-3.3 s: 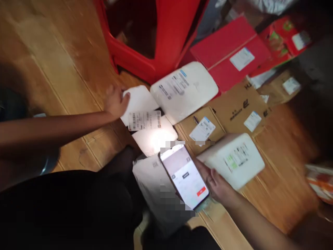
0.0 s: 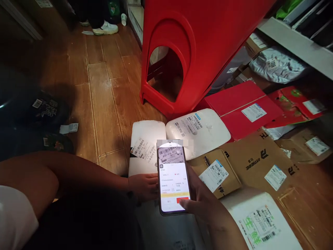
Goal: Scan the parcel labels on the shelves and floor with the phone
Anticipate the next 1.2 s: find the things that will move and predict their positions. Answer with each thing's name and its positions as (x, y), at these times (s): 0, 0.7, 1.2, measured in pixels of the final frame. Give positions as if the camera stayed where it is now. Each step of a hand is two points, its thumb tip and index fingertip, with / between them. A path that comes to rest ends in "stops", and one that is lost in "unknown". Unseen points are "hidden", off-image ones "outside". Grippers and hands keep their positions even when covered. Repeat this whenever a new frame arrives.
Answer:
smartphone: (173, 178) (198, 192) (198, 193)
left hand: (158, 195)/(166, 194) (158, 196)/(157, 194) (158, 195)/(158, 194)
right hand: (176, 202)/(171, 160) (203, 207)/(196, 171) (203, 209)/(198, 171)

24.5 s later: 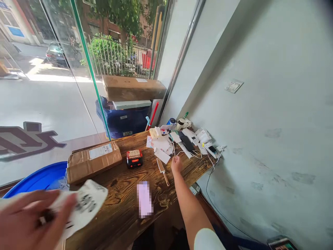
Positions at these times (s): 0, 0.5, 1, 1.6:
smartphone: (144, 199) (144, 199) (144, 201) (156, 189)
white numbered label strips: hidden (95, 193) (102, 202) (102, 202)
white charging cable: (181, 153) (183, 155) (181, 170) (187, 172)
right hand: (172, 155)/(173, 155) (167, 160)/(166, 161) (154, 178)/(153, 175) (162, 189)/(162, 190)

